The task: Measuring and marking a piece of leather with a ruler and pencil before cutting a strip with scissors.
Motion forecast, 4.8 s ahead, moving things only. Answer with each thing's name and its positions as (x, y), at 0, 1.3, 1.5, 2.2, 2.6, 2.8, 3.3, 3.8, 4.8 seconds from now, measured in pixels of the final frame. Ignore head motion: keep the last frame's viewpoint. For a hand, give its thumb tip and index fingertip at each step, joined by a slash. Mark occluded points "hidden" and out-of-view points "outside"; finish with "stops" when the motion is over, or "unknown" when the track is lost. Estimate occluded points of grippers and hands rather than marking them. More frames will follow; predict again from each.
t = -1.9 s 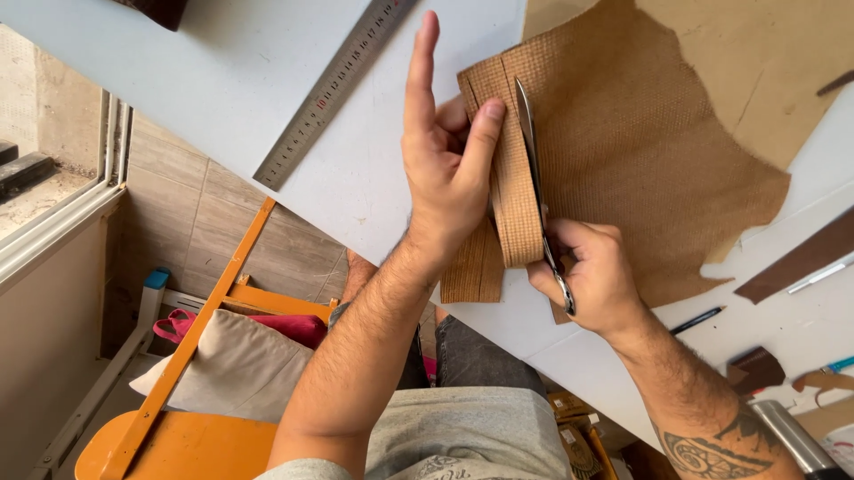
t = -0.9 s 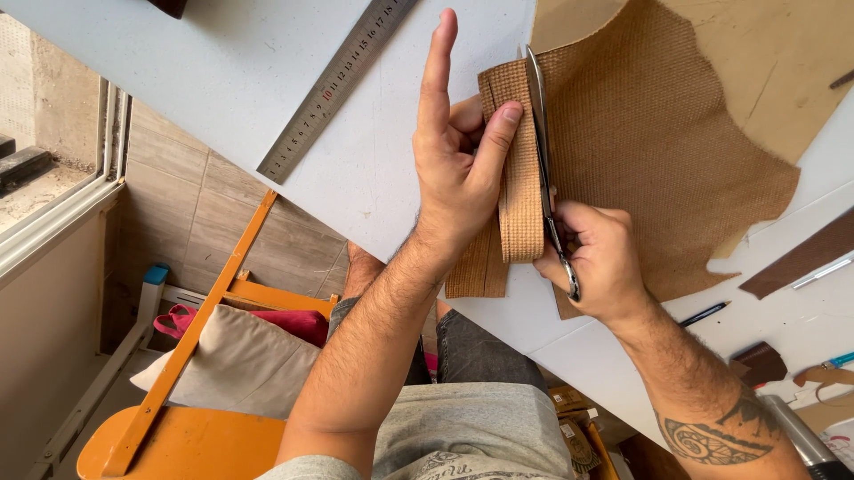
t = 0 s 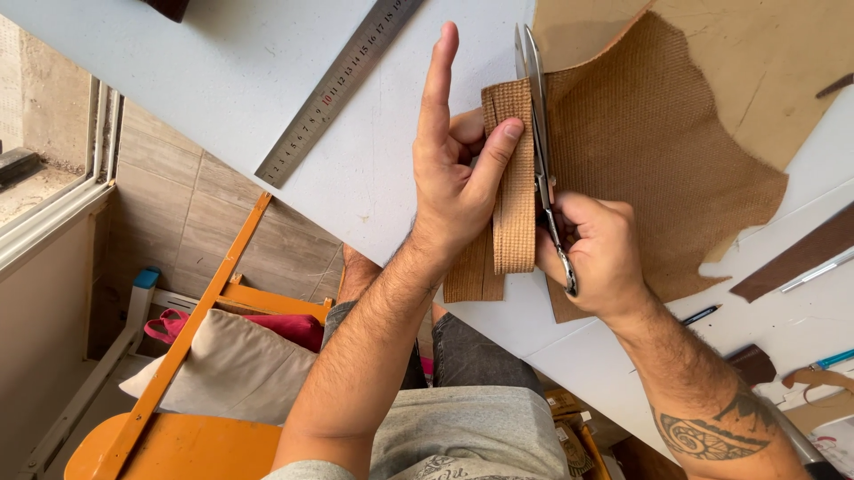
metal scissors with black handles: (544, 180) outside outside (631, 329) (573, 376) (571, 374) (571, 361) (570, 361) (564, 358)
long tan leather strip: (514, 227) (737, 255) (729, 271) (605, 190) (603, 197) (613, 200) (607, 203) (599, 199) (598, 199)
left hand: (513, 123)/(440, 41) (543, 292)/(648, 180) (638, 167)/(667, 182) (578, 334)/(568, 266) (583, 320)/(588, 287) (593, 329)/(598, 288) (586, 329)/(590, 290) (580, 325)/(583, 286) (580, 325)/(584, 285)
right hand: (535, 225)/(566, 244) outside (792, 345)/(815, 324) (576, 335)/(591, 314) (548, 419)/(546, 403) (553, 412)/(549, 408) (554, 400)/(550, 387) (552, 398)/(551, 389) (549, 392)/(550, 388)

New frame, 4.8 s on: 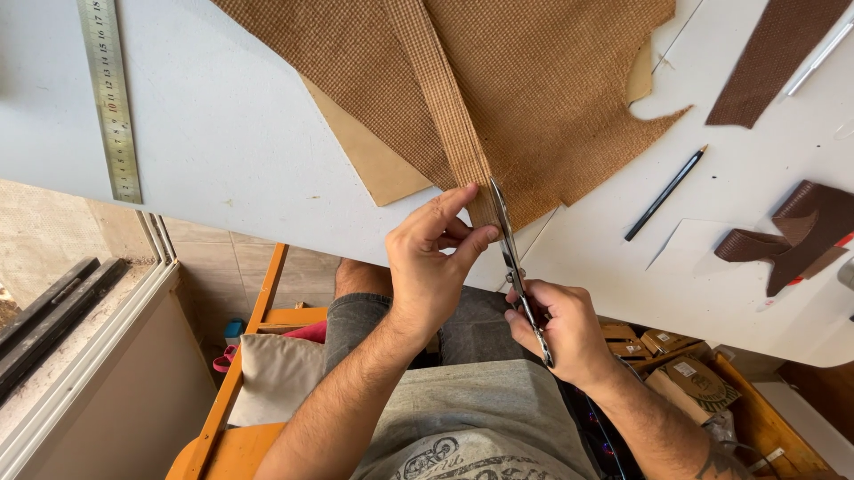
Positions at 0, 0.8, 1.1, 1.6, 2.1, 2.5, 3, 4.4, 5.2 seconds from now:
metal scissors with black handles: (515, 272) (511, 266) (511, 263) (510, 264) (512, 266) (514, 259) (514, 254) (513, 246) (506, 243)
long tan leather strip: (438, 83) (442, 87) (442, 85) (442, 86) (451, 88) (450, 94) (446, 93) (449, 110) (450, 130)
left hand: (493, 228)/(470, 183) (485, 214)/(466, 176) (483, 214)/(462, 175) (482, 214)/(462, 173) (474, 195)/(446, 146) (486, 201)/(470, 171) (480, 200)/(463, 168) (470, 193)/(456, 158) (470, 187)/(458, 158)
right hand: (508, 313)/(509, 309) (502, 313)/(499, 304) (504, 309)/(500, 300) (504, 308)/(502, 304) (504, 310)/(501, 305) (502, 299)/(499, 288) (504, 295)/(502, 290) (500, 279)/(506, 283) (484, 287)/(489, 277)

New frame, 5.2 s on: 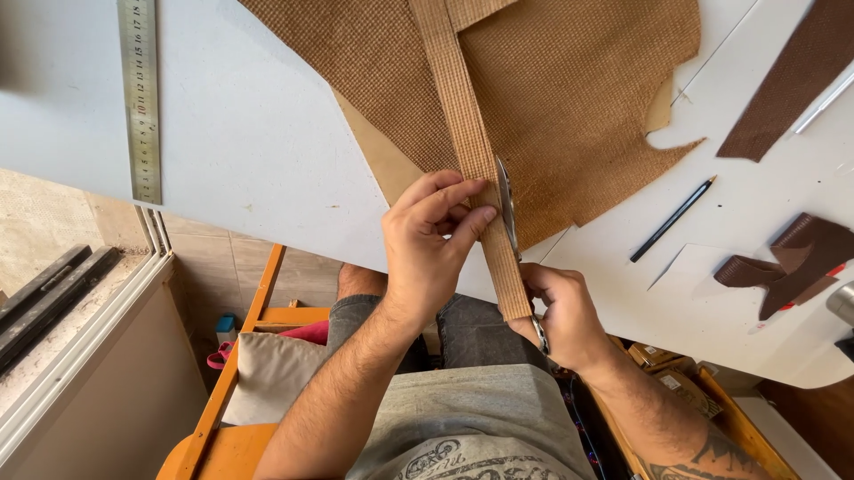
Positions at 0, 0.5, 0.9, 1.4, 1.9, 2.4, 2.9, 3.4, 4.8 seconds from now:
metal scissors with black handles: (519, 260) (517, 262) (513, 265) (512, 259) (511, 263) (508, 265) (508, 263) (504, 267) (502, 260)
long tan leather strip: (474, 149) (473, 157) (473, 162) (477, 178) (476, 185) (479, 198) (480, 210) (477, 217) (477, 229)
left hand: (489, 206)/(479, 177) (485, 210)/(475, 182) (483, 198)/(475, 177) (486, 211)/(477, 185) (486, 216)/(477, 191) (479, 206)/(471, 181) (480, 219)/(472, 193) (472, 195)/(468, 174) (474, 196)/(466, 171)
right hand: (496, 302)/(500, 293) (498, 311)/(502, 300) (503, 313)/(511, 314) (488, 303)/(491, 290) (499, 305)/(501, 308) (490, 309)/(502, 317) (495, 304)/(504, 315) (491, 310)/(501, 323) (484, 300)/(489, 303)

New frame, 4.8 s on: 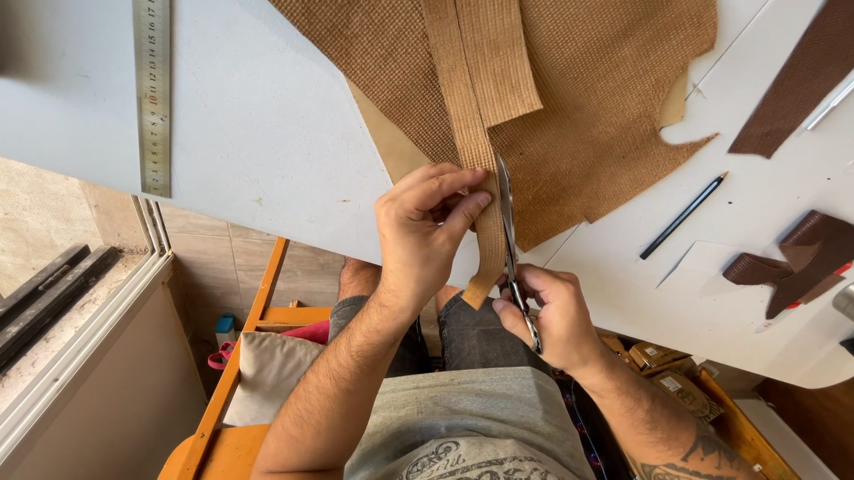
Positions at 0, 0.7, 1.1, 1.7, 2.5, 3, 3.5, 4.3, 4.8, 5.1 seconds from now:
metal scissors with black handles: (512, 256) (512, 254) (512, 249) (513, 256) (512, 250) (509, 253) (505, 255) (507, 246) (507, 242) (509, 234)
left hand: (487, 190)/(479, 165) (485, 199)/(477, 174) (483, 187)/(477, 164) (470, 190)/(458, 153) (479, 199)/(462, 159) (478, 203)/(463, 161) (477, 185)/(458, 147) (482, 193)/(463, 155) (478, 174)/(462, 130) (484, 184)/(466, 140)
right hand: (495, 297)/(499, 299) (503, 300)/(496, 295) (494, 292)/(496, 286) (500, 300)/(498, 290) (502, 290)/(500, 283) (503, 297)/(500, 295) (495, 298)/(493, 288) (499, 294)/(493, 289) (494, 285)/(489, 274) (495, 278)/(491, 270)

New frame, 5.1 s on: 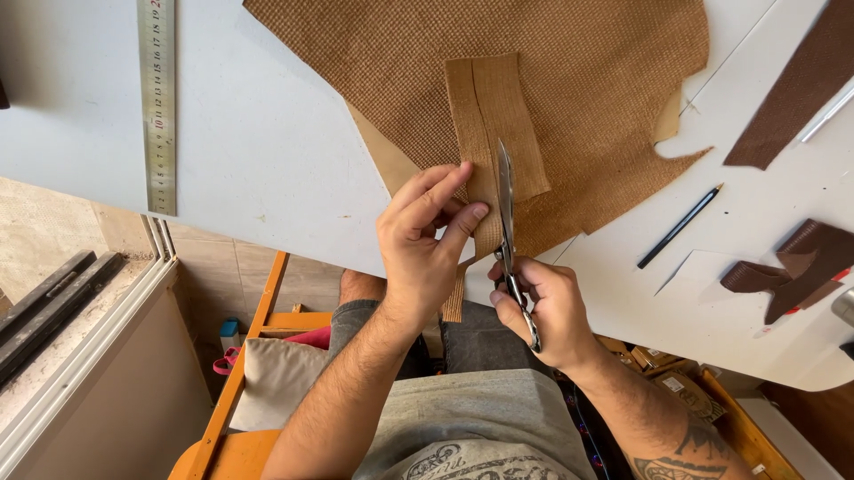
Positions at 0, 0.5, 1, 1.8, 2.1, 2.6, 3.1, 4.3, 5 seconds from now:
metal scissors with black handles: (507, 248) (508, 252) (506, 250) (504, 244) (501, 244) (503, 244) (503, 240) (496, 238) (490, 237)
long tan leather strip: (487, 243) (487, 242) (482, 223) (485, 236) (482, 239) (481, 233) (484, 235) (476, 232) (472, 232)
left hand: (481, 202)/(464, 161) (479, 206)/(461, 165) (470, 163)/(465, 201) (462, 174)/(461, 206) (460, 177)/(458, 210) (462, 153)/(455, 194) (464, 172)/(459, 211) (461, 165)/(457, 204) (453, 156)/(448, 196)
right hand: (494, 292)/(490, 283) (494, 298)/(490, 296) (494, 283)/(494, 274) (482, 284)/(486, 289) (485, 289)/(489, 295) (477, 285)/(487, 288) (478, 283)/(486, 288) (478, 280)/(483, 280) (469, 281)/(481, 281)

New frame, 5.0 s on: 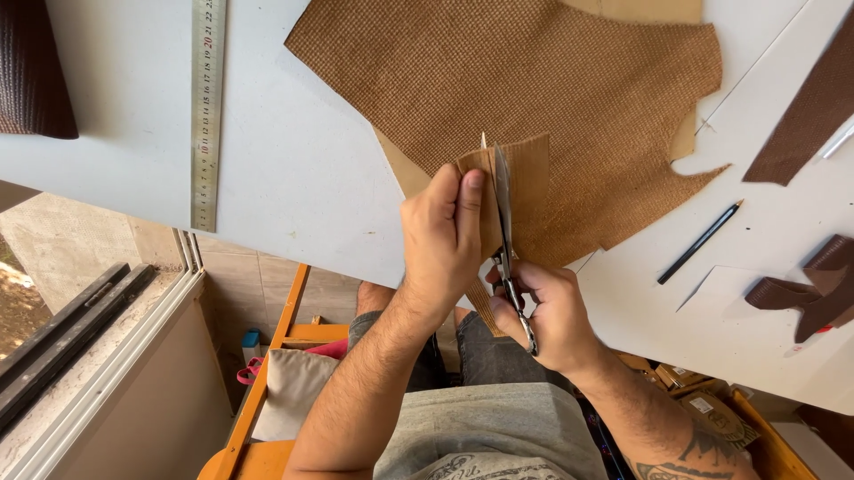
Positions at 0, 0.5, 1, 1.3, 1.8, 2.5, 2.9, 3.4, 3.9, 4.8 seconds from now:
metal scissors with black handles: (506, 251) (506, 245) (510, 243) (513, 234) (513, 233) (578, 182) (638, 101) (653, 162) stops
long tan leather strip: (488, 245) (488, 241) (488, 236) (492, 235) (495, 232) (465, 266) outside outside (374, 323) (340, 262)
left hand: (470, 174)/(465, 211) (473, 177)/(469, 213) (476, 163)/(478, 191) (488, 164)/(493, 192) (487, 168)/(495, 191) (429, 208)/(450, 231) outside outside (105, 202)/(109, 185) (45, 181)/(42, 174)
right hand: (485, 293)/(497, 293) (488, 286)/(501, 292) (495, 284)/(502, 282) (490, 280)/(499, 280) (487, 277)/(503, 278) (536, 214)/(570, 216) (576, 172)/(663, 84) outside (528, 392)/(520, 378) (586, 329)/(587, 318)

